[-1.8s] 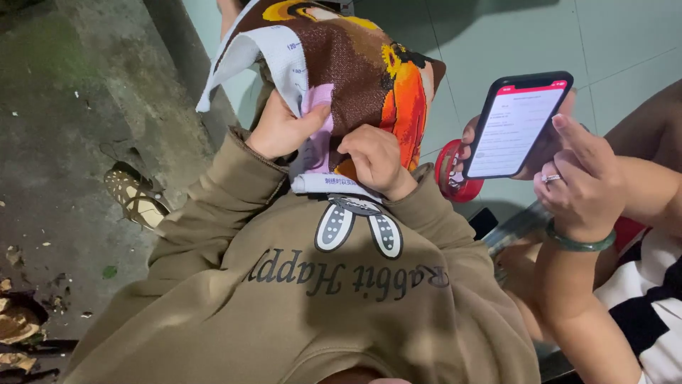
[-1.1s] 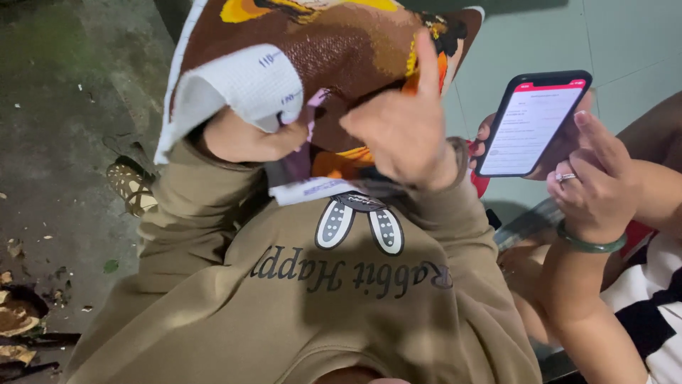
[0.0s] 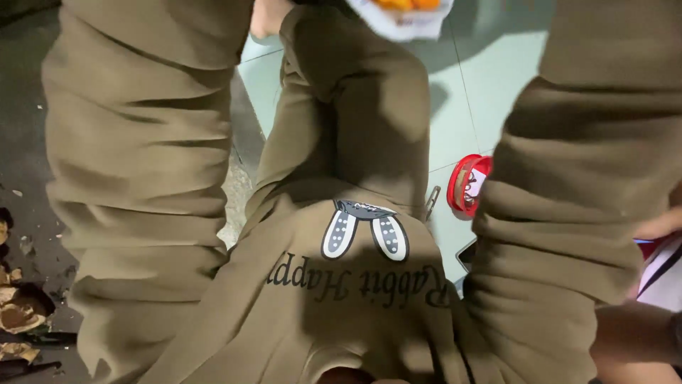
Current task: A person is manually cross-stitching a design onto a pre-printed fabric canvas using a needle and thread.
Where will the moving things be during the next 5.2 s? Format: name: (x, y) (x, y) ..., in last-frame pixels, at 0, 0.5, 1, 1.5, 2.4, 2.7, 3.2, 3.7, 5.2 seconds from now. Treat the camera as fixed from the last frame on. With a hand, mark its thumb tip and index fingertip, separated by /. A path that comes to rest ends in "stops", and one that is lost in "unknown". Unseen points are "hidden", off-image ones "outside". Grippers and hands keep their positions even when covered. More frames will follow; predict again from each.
printed cross-stitch canvas: (403, 15) (372, 90) (370, 62) (438, 92) (368, 93) (375, 95) (380, 100) (374, 100) (376, 89)
needle with brown thread: hidden hidden hidden hidden hidden hidden hidden (402, 126) (374, 96)
left hand: (319, 99)/(308, 95) (349, 150)/(339, 145) (368, 137)/(361, 128) (409, 92)/(432, 41) (307, 67)/(311, 48) (338, 64)/(337, 53) (345, 95)/(342, 91) (354, 91)/(351, 74) (363, 93)/(360, 82)

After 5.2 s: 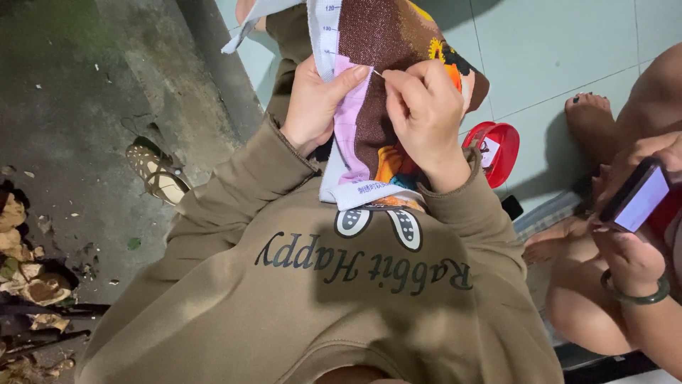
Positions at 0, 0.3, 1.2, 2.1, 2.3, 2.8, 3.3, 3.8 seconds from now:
needle with brown thread: (378, 74) (379, 73) (381, 76) (401, 90) (408, 87) (425, 79) (439, 73) (442, 50)
left hand: (365, 70)/(362, 57) (367, 69)/(367, 53) (373, 77)/(371, 58) (350, 67)/(346, 49) (347, 65)/(342, 49) (344, 60)/(337, 39) (347, 63)/(342, 45) (350, 62)/(347, 46)
right hand: (393, 74)/(388, 74) (402, 67)/(390, 71) (395, 71)/(391, 78) (438, 89)/(428, 95) (410, 126)/(389, 136) (385, 142)/(374, 149) (471, 65)/(474, 67) (487, 46)/(484, 46)

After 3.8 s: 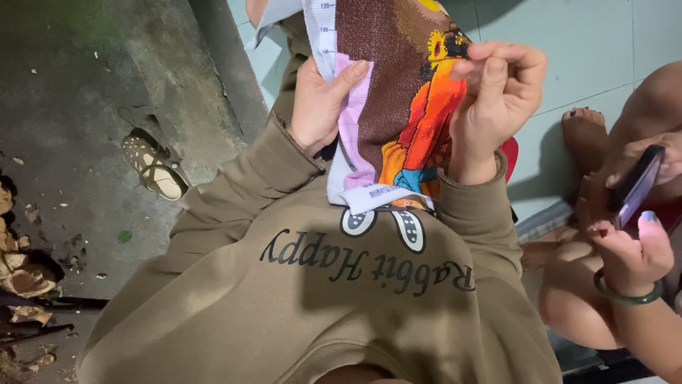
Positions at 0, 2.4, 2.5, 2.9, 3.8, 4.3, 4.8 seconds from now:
printed cross-stitch canvas: (392, 80) (420, 82) stops
needle with brown thread: (456, 59) hidden hidden hidden outside outside outside
right hand: (501, 57)/(498, 57) (518, 122)/(514, 112) (520, 143)/(517, 136) (494, 160)/(506, 151) (655, 193)/(616, 165) outside unknown

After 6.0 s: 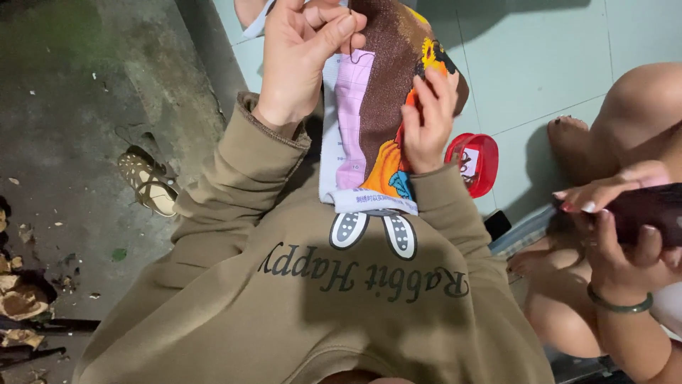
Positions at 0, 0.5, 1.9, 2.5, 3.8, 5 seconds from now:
printed cross-stitch canvas: (386, 98) (388, 100) (365, 104) (365, 104) (365, 104) (391, 98)
needle with brown thread: (351, 16) (377, 44) (357, 41) (361, 47) (334, 7) (410, 51)
left hand: (354, 17)/(339, 6) (380, 48)/(365, 30) (351, 42)/(336, 31) (349, 49)/(347, 42) (336, 14)/(312, 10) (346, 32)/(323, 34)
right hand: (415, 98)/(416, 79) (439, 109)/(436, 98) (381, 70)/(375, 29) (378, 69)/(367, 40) (486, 86)/(482, 70) (425, 42)/(452, 12)

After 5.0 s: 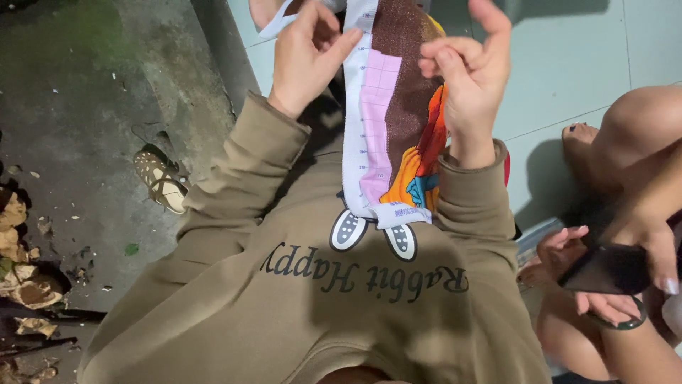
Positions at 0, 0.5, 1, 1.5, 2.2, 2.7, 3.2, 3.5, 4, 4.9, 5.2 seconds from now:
printed cross-stitch canvas: (403, 101) (402, 89) (390, 85) (420, 153) (386, 73) (382, 80) (378, 80) (379, 80) (377, 79) (377, 83) (378, 88)
needle with brown thread: (424, 55) hidden hidden hidden hidden (378, 58) (376, 61) (377, 63) (378, 70) stops
left hand: (361, 36)/(337, 37) (375, 92)/(367, 85) (374, 132)/(360, 125) (401, 120)/(393, 131) (362, 54)/(339, 73) (367, 59)/(362, 47) (366, 61)/(360, 49) (368, 62)/(358, 59) (369, 62)/(365, 47) (372, 75)/(365, 70) (369, 68)/(365, 63)
right hand: (439, 46)/(468, 17) (390, 114)/(389, 110) (394, 142)/(389, 141) (667, 182)/(618, 166) (389, 99)/(381, 99) (393, 65)/(387, 58) (392, 70)/(384, 62) (397, 70)/(386, 64) (388, 74)/(385, 71) (383, 70)/(378, 58) (400, 53)/(395, 57)

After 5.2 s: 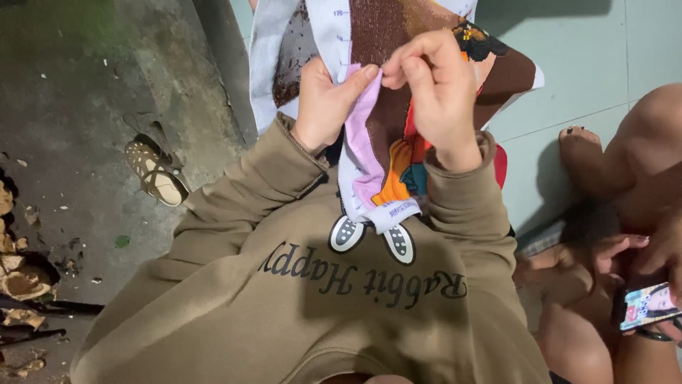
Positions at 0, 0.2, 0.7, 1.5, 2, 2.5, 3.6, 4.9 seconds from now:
needle with brown thread: (385, 74) (404, 75) (449, 69) (388, 67) (387, 69) (391, 73) hidden (393, 79)
right hand: (410, 54)/(404, 58) (428, 63)/(423, 65) (495, 61)/(493, 65) (410, 73)/(395, 65) (407, 76)/(395, 67) (409, 69)/(397, 72) (428, 140)/(416, 144) (408, 76)/(402, 77)

